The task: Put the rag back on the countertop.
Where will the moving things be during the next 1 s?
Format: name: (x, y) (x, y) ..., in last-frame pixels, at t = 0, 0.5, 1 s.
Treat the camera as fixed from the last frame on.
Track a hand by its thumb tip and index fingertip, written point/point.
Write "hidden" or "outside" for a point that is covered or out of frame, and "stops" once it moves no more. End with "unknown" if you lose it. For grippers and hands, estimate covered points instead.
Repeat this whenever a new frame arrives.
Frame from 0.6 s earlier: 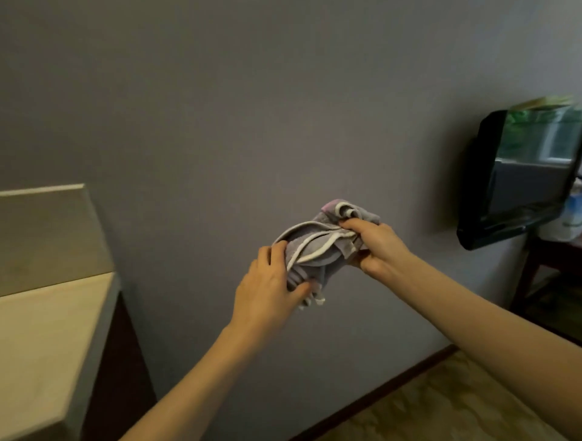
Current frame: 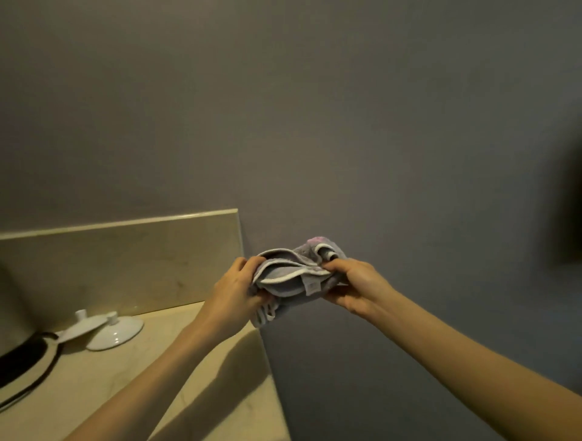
grey rag with white trim: (296, 275) (198, 293) (191, 300)
left hand: (271, 293)/(271, 260) (166, 296)/(176, 274) (152, 294)/(169, 276)
right hand: (322, 271)/(323, 266) (226, 297)/(230, 303) (241, 296)/(244, 288)

